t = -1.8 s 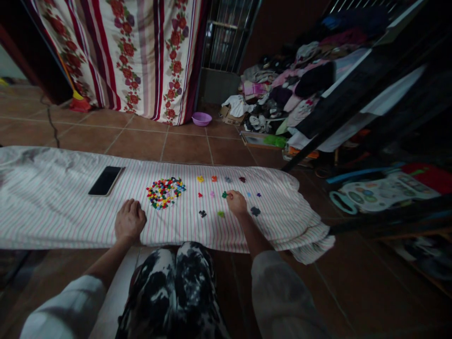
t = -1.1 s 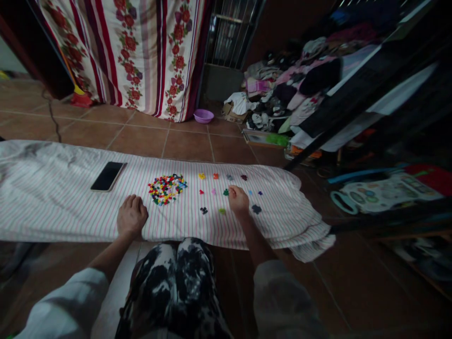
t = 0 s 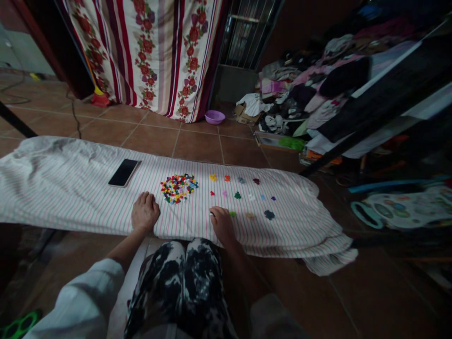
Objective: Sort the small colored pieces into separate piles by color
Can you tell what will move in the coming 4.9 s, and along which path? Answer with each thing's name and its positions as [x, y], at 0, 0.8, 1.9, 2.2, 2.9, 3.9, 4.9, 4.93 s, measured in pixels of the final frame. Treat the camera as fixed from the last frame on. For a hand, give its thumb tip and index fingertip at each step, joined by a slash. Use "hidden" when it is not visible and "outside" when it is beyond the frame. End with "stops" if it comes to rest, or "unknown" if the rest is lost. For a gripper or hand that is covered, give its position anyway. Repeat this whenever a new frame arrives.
small red piece: hidden hidden [191, 187] [209, 184] [213, 191] hidden hidden hidden
right hand: [213, 216]/[208, 212] [209, 206]/[205, 204] [191, 186]/[191, 187] [209, 185]/[207, 183] [217, 192]/[211, 190] [201, 189]/[198, 188] [190, 188]/[187, 186] [190, 187]/[187, 185]

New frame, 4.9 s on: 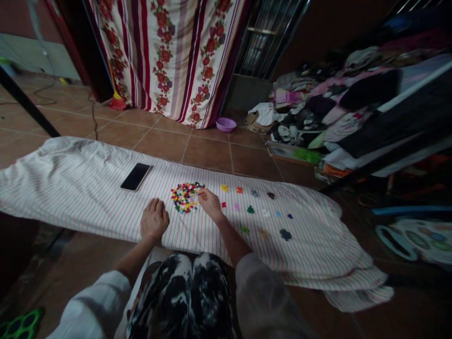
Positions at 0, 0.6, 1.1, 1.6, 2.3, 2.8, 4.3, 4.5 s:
small gray piece: [198, 194] [210, 200] [256, 218] [294, 235] [287, 234] hidden hidden hidden
right hand: [201, 197]/[198, 195] [211, 199]/[212, 197] [256, 217]/[256, 215] [297, 236]/[293, 233] [291, 234]/[285, 231] [293, 229]/[287, 222] [192, 196]/[189, 197] [190, 196]/[188, 196]

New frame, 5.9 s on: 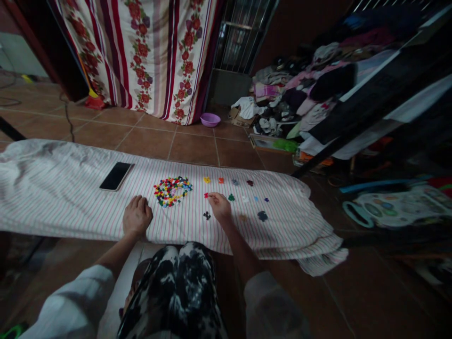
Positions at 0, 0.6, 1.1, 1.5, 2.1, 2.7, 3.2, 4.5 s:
small black piece: [209, 197] [208, 213] [205, 214] [204, 214] [204, 214] hidden hidden hidden
right hand: [209, 198]/[206, 196] [212, 216]/[206, 212] [206, 216]/[205, 211] [203, 216]/[202, 211] [204, 216]/[204, 211] [204, 210]/[202, 207] [177, 191]/[170, 191] [171, 185]/[168, 185]

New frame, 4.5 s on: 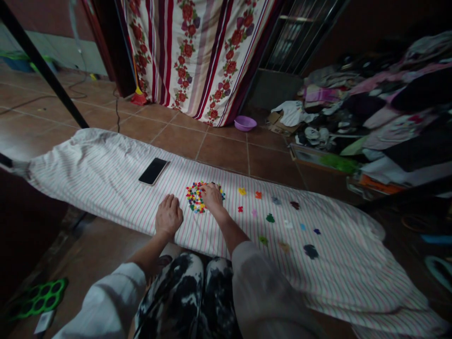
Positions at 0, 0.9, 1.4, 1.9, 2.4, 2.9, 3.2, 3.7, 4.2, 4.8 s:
small light blue piece: hidden hidden [202, 194] [260, 205] [309, 229] [306, 227] [304, 227] hidden hidden hidden
right hand: [203, 191]/[199, 190] [202, 193]/[199, 191] [204, 195]/[201, 191] [264, 211]/[257, 203] [316, 234]/[307, 228] [311, 233]/[303, 224] [313, 233]/[304, 224] [260, 208]/[252, 203] [223, 200]/[218, 197] [219, 195]/[217, 192]

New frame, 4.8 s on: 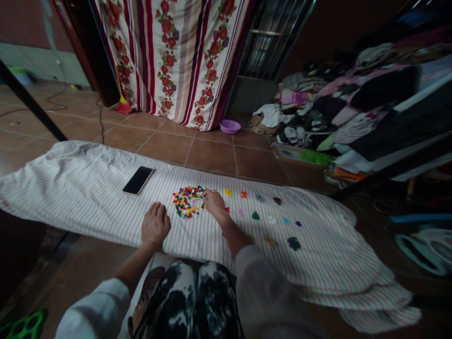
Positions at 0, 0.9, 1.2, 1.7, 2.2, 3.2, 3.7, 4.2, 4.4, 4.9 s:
small light blue piece: [205, 195] [205, 194] [223, 199] [287, 215] [294, 221] [292, 222] hidden hidden hidden hidden
right hand: [206, 198]/[204, 196] [207, 195]/[202, 192] [222, 201]/[217, 197] [282, 217]/[277, 211] [294, 224]/[287, 219] unknown

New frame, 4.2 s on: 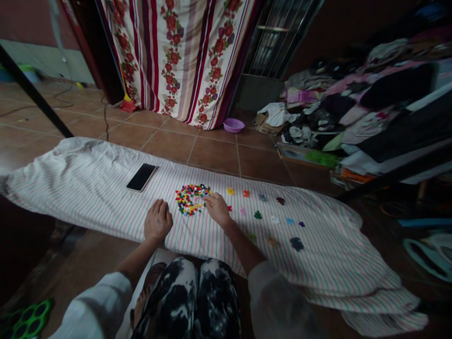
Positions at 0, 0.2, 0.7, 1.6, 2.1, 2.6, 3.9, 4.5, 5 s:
right hand: [207, 201]/[202, 200] [201, 199]/[195, 198] [188, 195]/[184, 195] [191, 193]/[186, 192] [188, 199]/[179, 196] [188, 195]/[181, 195] [182, 200]/[182, 201] [181, 199]/[181, 199] [189, 194]/[190, 197]

